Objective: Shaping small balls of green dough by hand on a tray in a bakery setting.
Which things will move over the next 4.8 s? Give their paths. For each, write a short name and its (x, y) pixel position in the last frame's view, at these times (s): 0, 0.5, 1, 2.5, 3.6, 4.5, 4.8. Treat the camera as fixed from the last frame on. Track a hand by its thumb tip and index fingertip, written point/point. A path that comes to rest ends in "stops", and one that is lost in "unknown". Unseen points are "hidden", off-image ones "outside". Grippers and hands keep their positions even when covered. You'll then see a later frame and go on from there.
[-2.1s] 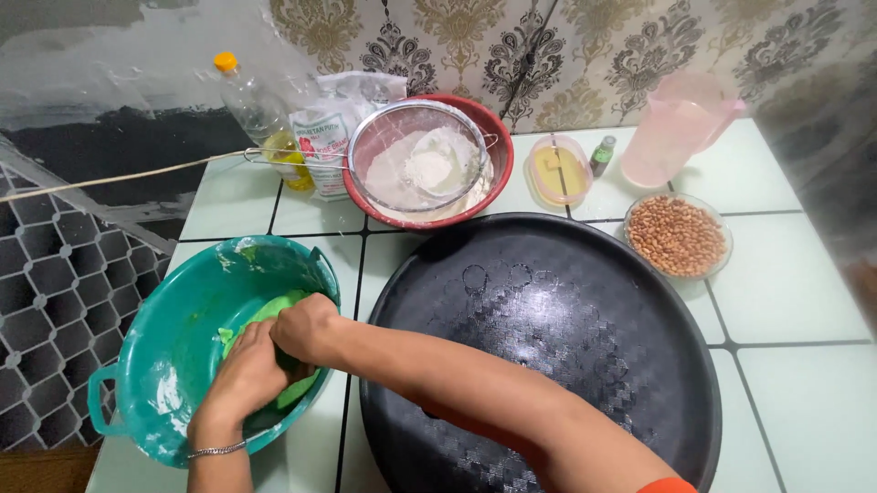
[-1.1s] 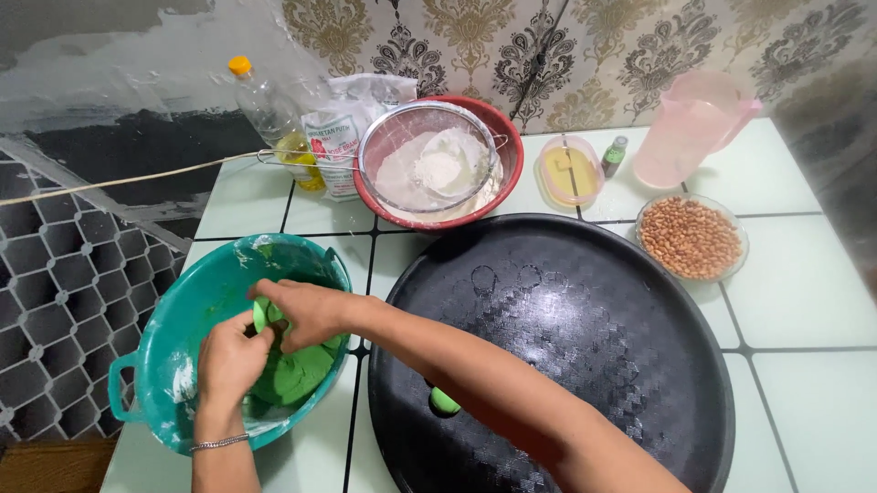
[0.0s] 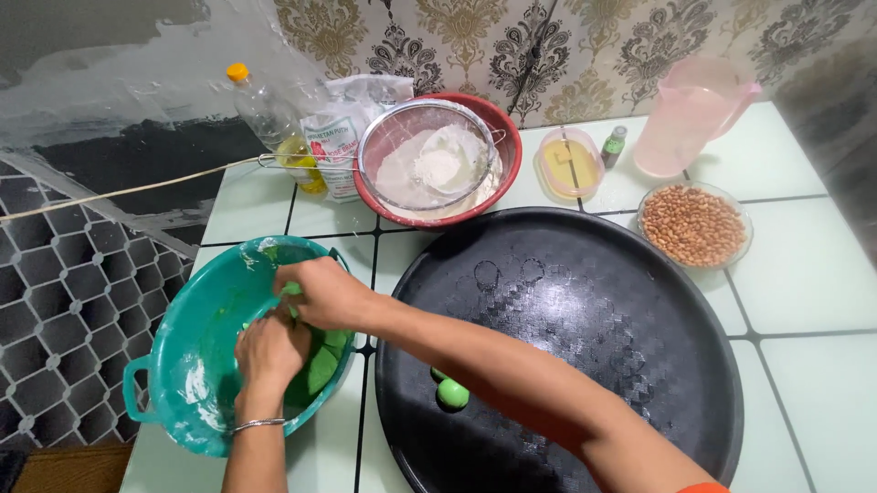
small piece of green dough: (290, 290) (302, 293) (294, 299) (299, 309) (376, 213) (285, 310) (288, 307)
left hand: (295, 328)/(292, 327) (309, 306)/(298, 319) (300, 326)/(268, 279) (302, 340)/(297, 344) (306, 316)/(309, 324) (275, 319)/(286, 311) (270, 320)/(246, 275)
right hand: (283, 295)/(274, 290) (309, 300)/(278, 286) (310, 302)/(277, 279) (291, 330)/(301, 317) (367, 230)/(352, 220) (292, 332)/(281, 299) (284, 322)/(283, 310)

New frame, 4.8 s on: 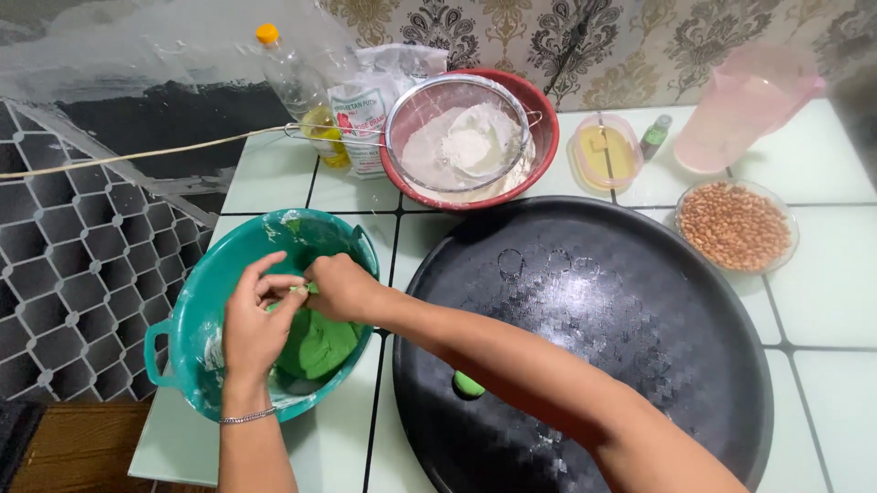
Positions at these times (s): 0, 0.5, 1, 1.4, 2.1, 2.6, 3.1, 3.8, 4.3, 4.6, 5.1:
small piece of green dough: (311, 288) (326, 262) (460, 212) (624, 283) (557, 298) (529, 292) (520, 290) (509, 287) (515, 262) (534, 269) (560, 305)
left hand: (295, 300)/(274, 253) (322, 305)/(329, 297) (327, 317)/(311, 256) (499, 307)/(495, 277) (556, 292)/(558, 294) (543, 306)/(546, 279) (542, 292)/(543, 290) (507, 266)/(526, 278) (496, 237)/(528, 254) (517, 243)/(544, 252) (556, 302)/(570, 248)
right hand: (307, 303)/(306, 291) (310, 273)/(308, 267) (439, 228)/(432, 228) (609, 250)/(616, 266) (569, 326)/(567, 268) (634, 183)/(625, 177) (624, 167)/(612, 168) (614, 155)/(611, 158) (578, 330)/(541, 296) (576, 344)/(537, 317) (569, 309)/(562, 283)

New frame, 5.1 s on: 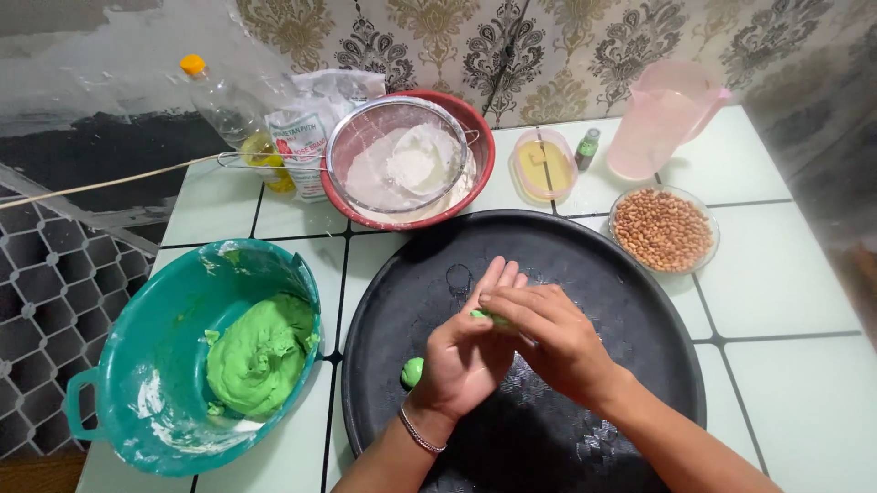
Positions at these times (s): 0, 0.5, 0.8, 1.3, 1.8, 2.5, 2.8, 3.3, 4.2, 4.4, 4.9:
small piece of green dough: (491, 318) (494, 322) (496, 325) (499, 329) (498, 353) (492, 370) hidden hidden hidden hidden (503, 344)
left hand: (486, 315)/(501, 260) (428, 278)/(504, 261) (465, 292)/(540, 284) (443, 284)/(526, 280) (448, 285)/(529, 284) (432, 289)/(512, 271) (444, 286)/(526, 280) (431, 288)/(514, 274) (424, 291)/(509, 273) (446, 299)/(527, 295) (452, 290)/(521, 299)
right hand: (500, 322)/(488, 297) (494, 339)/(467, 307) (489, 357)/(474, 309) (487, 344)/(467, 299) (482, 364)/(463, 330) (501, 433)/(444, 381) (490, 362)/(467, 330) (487, 377)/(453, 352) (507, 408)/(455, 366) (498, 378)/(461, 341) (494, 330)/(473, 295)

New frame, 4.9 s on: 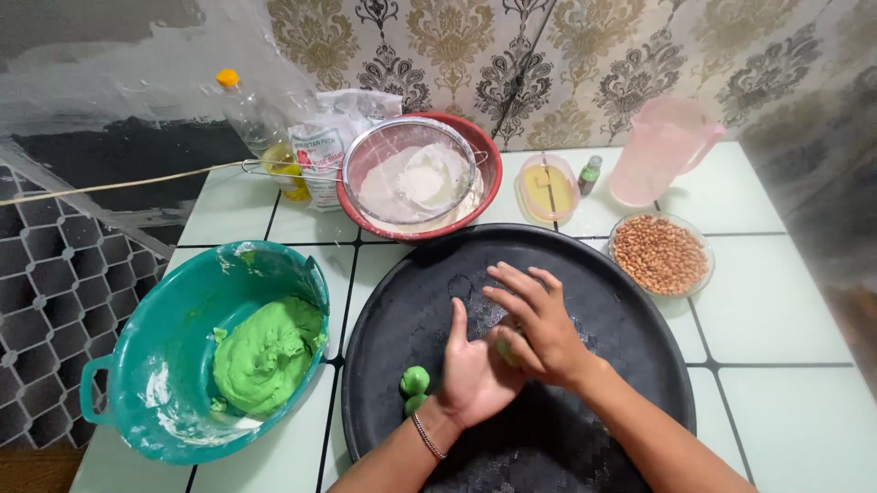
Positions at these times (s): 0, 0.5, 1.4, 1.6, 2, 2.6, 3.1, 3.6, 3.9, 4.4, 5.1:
left hand: (459, 298)/(525, 310) (436, 292)/(504, 295) (435, 300)/(511, 294) (453, 304)/(537, 306) (462, 329)/(511, 304) (454, 299)/(541, 308) (451, 297)/(536, 298) (450, 306)/(532, 299) (442, 291)/(530, 289) (449, 301)/(527, 294) (451, 296)/(524, 307)
right hand: (498, 336)/(480, 302) (505, 347)/(478, 317) (507, 377)/(464, 334) (486, 370)/(457, 329) (477, 407)/(443, 365) (497, 349)/(478, 306) (503, 412)/(452, 368) (476, 440)/(425, 398) (499, 365)/(466, 327) (498, 447)/(439, 402) (498, 346)/(484, 313)

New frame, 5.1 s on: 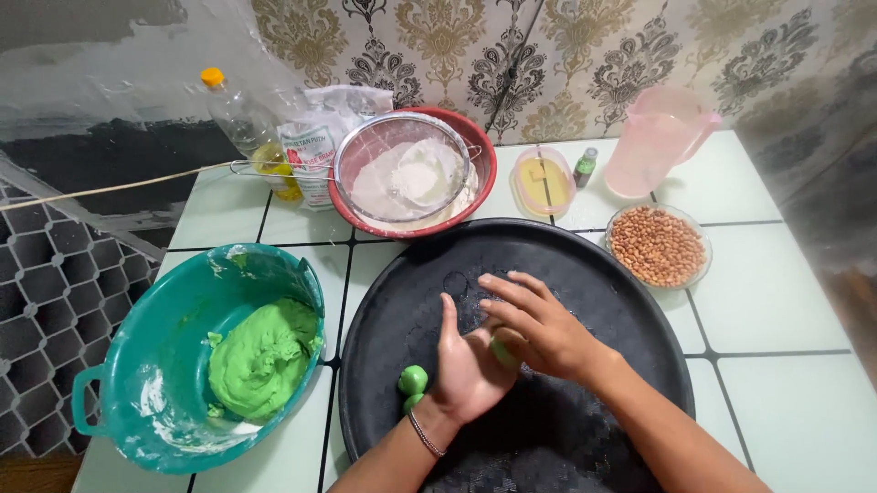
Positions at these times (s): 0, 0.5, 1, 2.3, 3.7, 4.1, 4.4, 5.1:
small piece of green dough: (503, 352) (521, 352) hidden hidden (535, 348) (538, 363) (532, 361) (517, 356)
left hand: (447, 296)/(521, 306) (432, 304)/(513, 301) (446, 308)/(531, 303) (473, 338)/(557, 334) (462, 302)/(551, 297) (501, 324)/(559, 318) (454, 329)/(518, 313) (452, 291)/(542, 282)
right hand: (497, 347)/(482, 314) (509, 360)/(479, 338) (522, 402)/(471, 350) (515, 388)/(473, 343) (537, 372)/(498, 320) (524, 376)/(499, 328) (516, 419)/(478, 366) (515, 375)/(481, 327)

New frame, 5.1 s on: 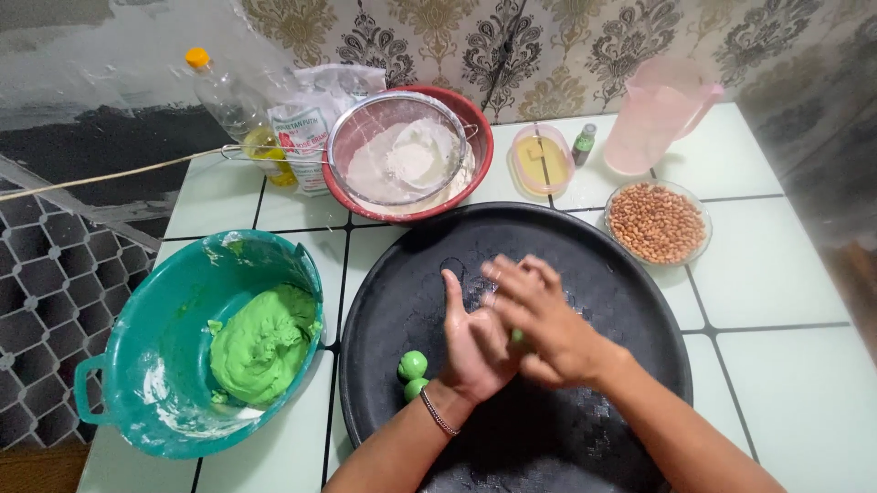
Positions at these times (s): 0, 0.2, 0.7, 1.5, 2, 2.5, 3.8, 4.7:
left hand: (450, 272)/(541, 260) (497, 317)/(549, 284) (448, 278)/(531, 271) (456, 290)/(518, 275) (481, 303)/(538, 290) (468, 297)/(523, 278) (477, 291)/(547, 287) (489, 322)/(498, 292)
right hand: (515, 354)/(480, 307) (494, 408)/(446, 381) (512, 371)/(463, 325) (500, 438)/(442, 398) (491, 430)/(441, 390) (494, 414)/(445, 370) (490, 414)/(449, 370) (488, 421)/(449, 377)

